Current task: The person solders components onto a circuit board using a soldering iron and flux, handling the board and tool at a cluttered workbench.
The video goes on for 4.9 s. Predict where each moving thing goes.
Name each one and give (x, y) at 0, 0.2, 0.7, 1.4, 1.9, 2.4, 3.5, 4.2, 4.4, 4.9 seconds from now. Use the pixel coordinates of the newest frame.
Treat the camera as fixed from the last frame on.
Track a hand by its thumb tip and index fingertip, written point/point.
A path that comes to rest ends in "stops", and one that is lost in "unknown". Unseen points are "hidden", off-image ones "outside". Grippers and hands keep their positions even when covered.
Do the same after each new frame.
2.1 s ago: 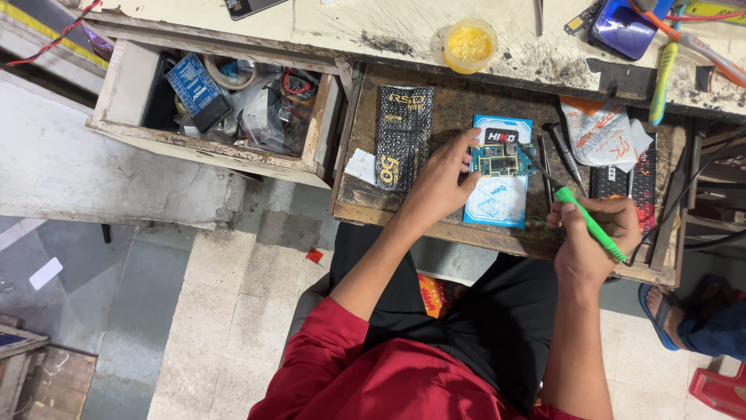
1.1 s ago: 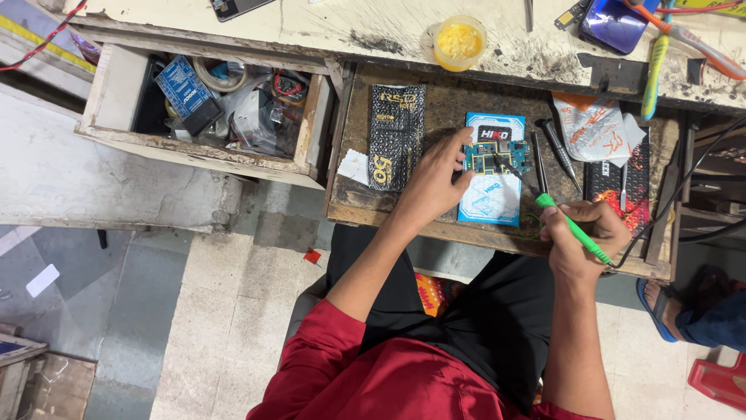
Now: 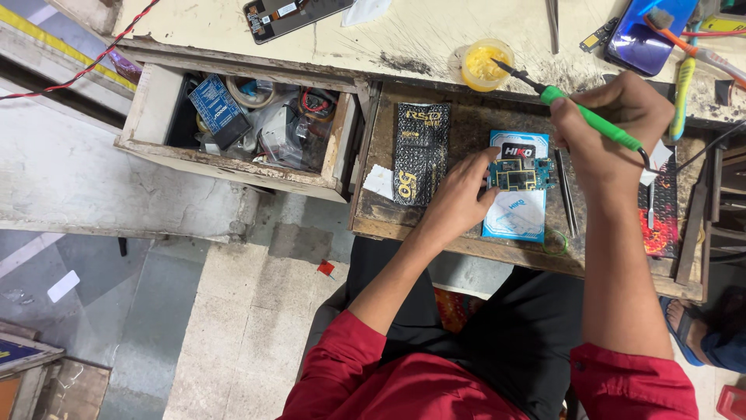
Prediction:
green soldering iron: (574, 110) (562, 106) (605, 127) (580, 236) (579, 235) (581, 236) (567, 241) (554, 252) stops
left hand: (498, 191)/(497, 150) (497, 191)/(496, 150) (498, 192)/(494, 147) (496, 193)/(480, 131) stops
right hand: (563, 103)/(577, 119) (552, 97)/(566, 112) (600, 120)/(616, 137) (577, 225)/(585, 238) (578, 224)/(588, 237) (579, 225)/(590, 239) (558, 242)/(570, 244) (541, 249)/(556, 251) stops

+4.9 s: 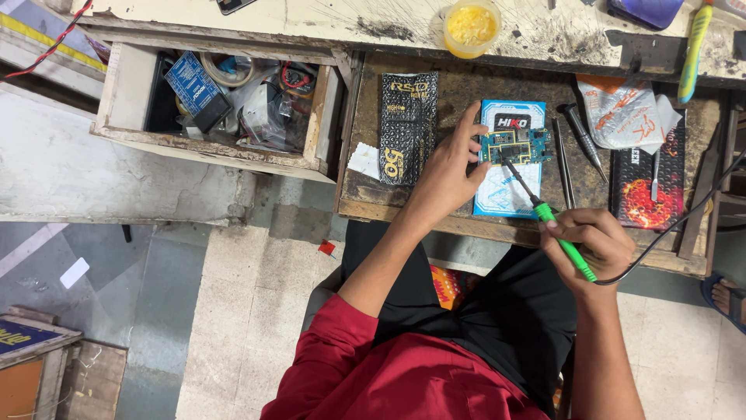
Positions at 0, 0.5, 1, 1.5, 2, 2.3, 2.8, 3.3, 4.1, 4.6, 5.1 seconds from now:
green soldering iron: (555, 229) (555, 227) (556, 227) (556, 228) (556, 229) (553, 227) (559, 228) (592, 214) (576, 213) (580, 279) (588, 300)
teal phone circuit board: (514, 146) (514, 147) (513, 147) (514, 147) (514, 147) (514, 147) (515, 149) (530, 138) stops
left hand: (490, 166)/(473, 102) (490, 166)/(473, 102) (489, 167)/(472, 103) (490, 166)/(473, 102) (489, 166)/(473, 103) (489, 167)/(474, 103) (488, 167)/(472, 103) (511, 253)/(505, 235) (476, 260)/(478, 248) (483, 249)/(483, 234) (481, 250)/(481, 230)
right hand: (541, 226)/(556, 230) (542, 225)/(556, 229) (543, 226)/(557, 227) (543, 227)/(557, 227) (543, 228)/(557, 228) (542, 226)/(556, 227) (546, 227)/(561, 227) (576, 214)/(594, 216) (565, 213)/(581, 217) (571, 278)/(587, 279) (580, 297)/(593, 299)

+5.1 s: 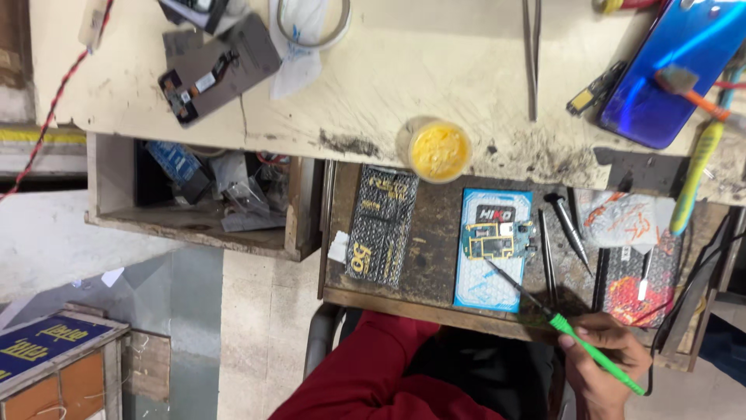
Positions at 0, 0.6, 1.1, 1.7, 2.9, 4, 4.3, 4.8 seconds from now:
green soldering iron: (576, 338) (598, 264) (595, 273) (595, 273) (596, 274) (607, 266) (597, 255) (606, 272)
teal phone circuit board: (497, 240) (497, 240) (497, 240) (491, 253) (487, 237) (483, 233) (479, 230) (484, 236)
left hand: (472, 264)/(472, 243) (484, 247)/(483, 221) (469, 351)/(483, 331) (453, 214)/(453, 194) (475, 233)/(461, 176) (470, 227)/(461, 183) stops
right hand: (568, 335)/(582, 338) (589, 260)/(605, 265) (585, 268)/(605, 276) (588, 267)/(607, 276) (593, 270)/(609, 279) (607, 268)/(623, 262) (589, 247)/(609, 253) (598, 259)/(616, 269)

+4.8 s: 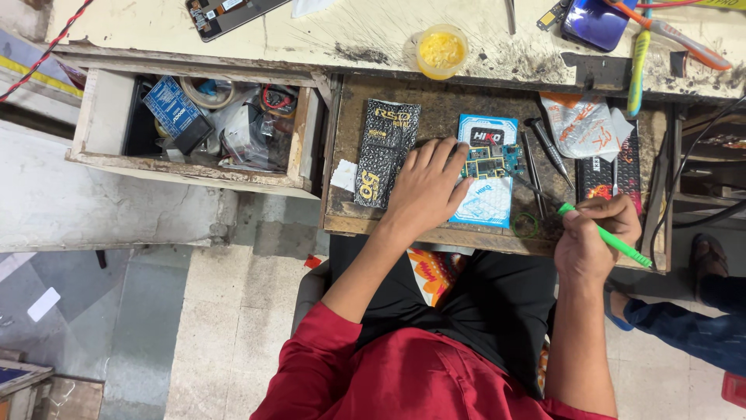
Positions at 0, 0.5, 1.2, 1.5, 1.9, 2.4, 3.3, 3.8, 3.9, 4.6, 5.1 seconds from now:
green soldering iron: (584, 223) (586, 221) (591, 225) (591, 225) (590, 221) (592, 226) (586, 217) (582, 206) (586, 204) (574, 225) (571, 228)
right hand: (576, 212)/(592, 219) (579, 210)/(595, 215) (584, 214)/(598, 222) (585, 213)/(600, 221) (585, 211)/(599, 219) (587, 210)/(601, 217) (580, 206)/(594, 208) (590, 203)/(588, 189) (594, 204)/(586, 186) (553, 206)/(575, 212) (546, 212)/(565, 219)

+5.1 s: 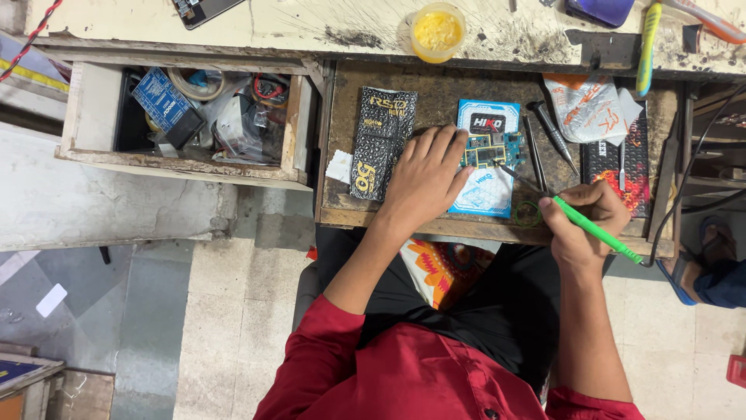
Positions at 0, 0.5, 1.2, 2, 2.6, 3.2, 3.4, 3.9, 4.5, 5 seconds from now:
green soldering iron: (574, 216) (572, 214) (575, 210) (591, 218) (587, 216) (604, 215) (602, 215) (590, 216) (576, 216) (579, 216)
teal phone circuit board: (492, 150) (490, 150) (491, 148) (490, 149) (489, 150) (502, 124) (502, 124) (493, 149) stops
left hand: (471, 168)/(462, 133) (471, 169)/(461, 132) (471, 168)/(462, 131) (465, 170)/(461, 132) (464, 171)/(459, 134) (414, 283)/(395, 247) (461, 298)/(463, 272) (470, 174)/(464, 129) stops
right hand: (548, 200)/(567, 207) (548, 200)/(566, 207) (550, 199)/(574, 199) (584, 210)/(596, 222) (578, 205)/(591, 218) (600, 206)/(619, 220) (600, 206)/(615, 220) (585, 205)/(598, 218) (567, 207)/(582, 220) (567, 206)/(583, 220)

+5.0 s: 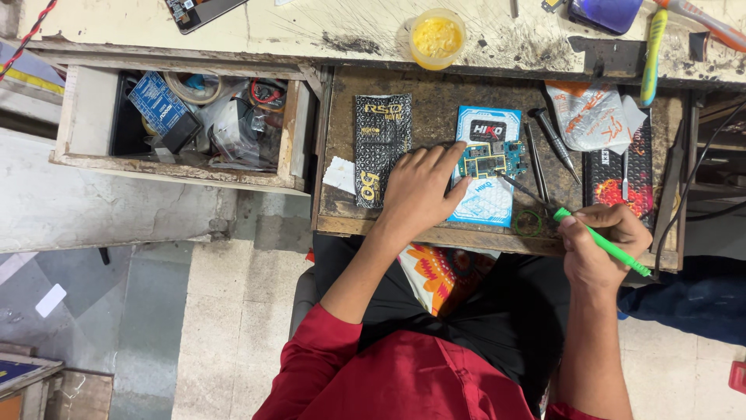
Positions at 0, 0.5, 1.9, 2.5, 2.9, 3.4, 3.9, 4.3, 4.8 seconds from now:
green soldering iron: (580, 228) (580, 227) (579, 228) (579, 228) (580, 229) (577, 228) (592, 228) (567, 169) (516, 95)
right hand: (568, 217)/(585, 232) (570, 217)/(585, 232) (566, 218)/(587, 229) (566, 216)/(583, 229) (567, 217)/(584, 230) (564, 218)/(581, 229) (579, 218)/(594, 227) (556, 162)/(575, 167) (502, 81)/(516, 93)

